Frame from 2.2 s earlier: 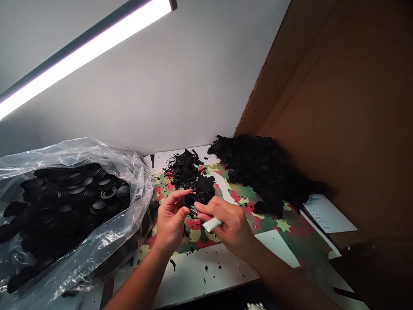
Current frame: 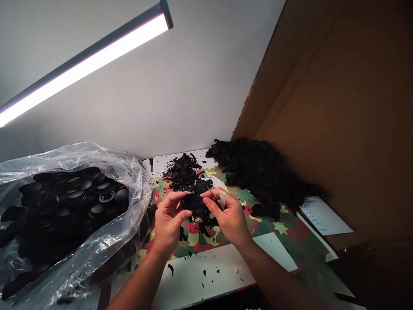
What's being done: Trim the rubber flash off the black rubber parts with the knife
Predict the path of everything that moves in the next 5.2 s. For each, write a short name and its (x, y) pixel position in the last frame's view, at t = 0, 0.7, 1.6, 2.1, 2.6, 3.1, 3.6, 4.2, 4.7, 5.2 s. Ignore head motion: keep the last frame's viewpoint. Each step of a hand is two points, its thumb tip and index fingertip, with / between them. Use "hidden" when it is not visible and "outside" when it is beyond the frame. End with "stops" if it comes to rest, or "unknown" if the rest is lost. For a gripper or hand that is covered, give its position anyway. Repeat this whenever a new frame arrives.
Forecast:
white-handled trimming knife: (221, 199) (200, 222) (198, 228) (230, 197) (202, 223) (214, 227) (206, 214) (207, 199) (203, 202) (214, 196)
round black rubber cap: (192, 203) (186, 204) (186, 205) (188, 204) (188, 205) (183, 205) (183, 203) stops
left hand: (193, 210)/(185, 195) (188, 211)/(178, 202) (192, 211)/(179, 205) (190, 211)/(181, 199) (186, 208)/(183, 197) (178, 206)/(178, 196) (184, 209)/(181, 198) (186, 208)/(183, 197) (189, 209)/(186, 199) (178, 205)/(176, 192)
right hand: (204, 196)/(202, 200) (197, 215)/(185, 209) (194, 216)/(186, 209) (230, 198)/(227, 196) (198, 210)/(183, 197) (189, 214)/(187, 221) (190, 205)/(184, 206) (198, 199)/(194, 205) (192, 206)/(192, 215) (198, 192)/(199, 202)

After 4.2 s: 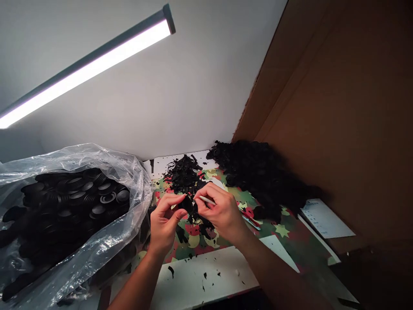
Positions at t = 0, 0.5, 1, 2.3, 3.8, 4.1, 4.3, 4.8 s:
white-handled trimming knife: (208, 201) (204, 204) (215, 197) (235, 184) (220, 177) (228, 167) (227, 168) (204, 187)
left hand: (187, 209)/(184, 199) (190, 210)/(187, 201) (179, 206)/(177, 194) (207, 250)/(215, 248) unknown
right hand: (199, 200)/(195, 207) (193, 207)/(193, 216) (199, 194)/(200, 203) (220, 180)/(218, 182) (217, 174)/(213, 176) (235, 177)/(229, 174) (229, 174)/(227, 174) (192, 188)/(197, 200)

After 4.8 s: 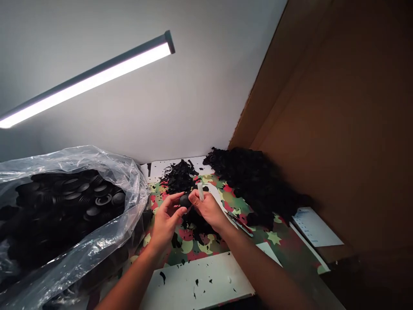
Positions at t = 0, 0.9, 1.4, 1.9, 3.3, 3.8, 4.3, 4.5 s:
white-handled trimming knife: (200, 192) (203, 197) (205, 196) (218, 209) (213, 220) (209, 225) (217, 212) (218, 220)
round black rubber cap: (185, 201) (180, 206) (179, 207) (180, 209) (179, 213) (177, 216) (177, 213) (179, 213)
left hand: (187, 206)/(184, 195) (187, 210)/(184, 202) (183, 208)/(181, 205) (184, 210)/(183, 206) (185, 215)/(184, 213) (185, 217)/(182, 217) (185, 214)/(183, 211) (182, 211)/(181, 208)
right hand: (188, 193)/(193, 205) (184, 204)/(188, 205) (188, 200)/(191, 205) (194, 207)/(192, 206) (190, 208)/(190, 214) (187, 217)/(186, 223) (194, 202)/(193, 206) (189, 212)/(191, 217)

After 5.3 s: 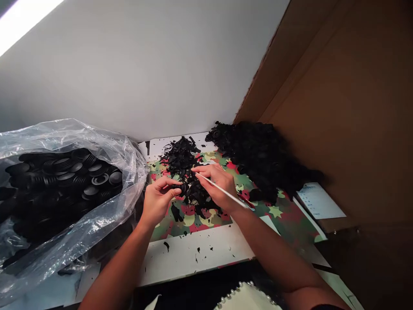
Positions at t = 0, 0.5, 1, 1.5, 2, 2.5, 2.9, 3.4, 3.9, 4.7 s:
white-handled trimming knife: (223, 190) (216, 199) (212, 201) (211, 202) (198, 183) (231, 176) (221, 196) (214, 197) (223, 174) (185, 210)
round black rubber cap: (179, 188) (177, 189) (177, 188) (181, 189) (181, 185) (179, 183) (180, 183) (179, 186) (172, 177) (180, 182)
left hand: (183, 188)/(181, 185) (181, 186)/(178, 187) (180, 186)/(179, 187) (188, 191)/(182, 187) (186, 189)/(182, 181) (183, 186)/(177, 179) (183, 187)/(177, 180) (184, 188)/(178, 185) (175, 183)/(168, 176) (185, 186)/(181, 174)
right hand: (197, 176)/(194, 179) (188, 191)/(189, 195) (187, 191)/(187, 195) (196, 176)/(191, 181) (185, 183)/(191, 189) (209, 167)/(195, 181) (192, 181)/(194, 183) (187, 187)/(186, 191) (206, 162)/(209, 169) (184, 182)/(181, 185)

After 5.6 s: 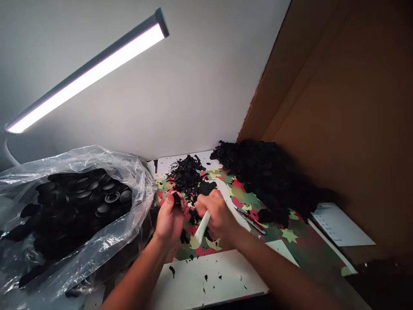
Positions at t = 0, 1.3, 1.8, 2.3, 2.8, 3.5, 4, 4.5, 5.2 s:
white-handled trimming knife: (203, 226) (213, 204) (195, 225) (195, 222) (197, 216) (223, 180) (238, 178) (249, 151) (198, 233)
round black rubber cap: (177, 201) (184, 206) (184, 211) (182, 212) (181, 212) (182, 212) (172, 208) (122, 197) hidden
black rubber sheet with molded caps: hidden hidden hidden hidden hidden hidden hidden (259, 168) (203, 194)
left hand: (169, 190)/(178, 198) (190, 207)/(187, 207) (193, 210)/(190, 211) (194, 210)/(190, 212) (194, 213)/(189, 217) (194, 221)/(189, 210) (175, 210)/(178, 204) (154, 190)/(155, 184) (188, 192)/(183, 187)
right hand: (194, 207)/(197, 221) (194, 202)/(190, 201) (194, 206)/(189, 209) (190, 211)/(185, 213) (191, 207)/(187, 208) (221, 179)/(216, 183) (241, 177)/(232, 182) (256, 157)/(250, 156) (192, 213)/(187, 209)

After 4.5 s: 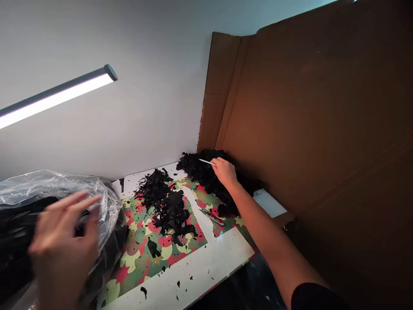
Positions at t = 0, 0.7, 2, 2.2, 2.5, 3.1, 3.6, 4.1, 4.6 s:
white-handled trimming knife: (207, 162) (169, 245) (177, 238) (191, 207) (193, 199) (183, 224) (179, 235) (192, 206) (194, 196)
black rubber sheet with molded caps: (216, 175) (172, 207) (166, 217) (168, 219) (171, 220) (166, 227) (166, 229) (168, 224) (171, 226)
left hand: (119, 209)/(119, 203) (156, 208)/(153, 204) (156, 226)/(149, 207) (155, 225)/(142, 211) (157, 222)/(156, 209) (161, 223)/(154, 207) (159, 224)/(154, 207) (153, 221)/(145, 206) (159, 218)/(157, 215)
right hand: (213, 166)/(208, 167) (162, 227)/(157, 225) (158, 223)/(153, 223) (172, 200)/(170, 204) (172, 196)/(173, 203) (160, 219)/(162, 225) (159, 226)/(154, 231) (177, 196)/(177, 200) (173, 200)/(173, 207)

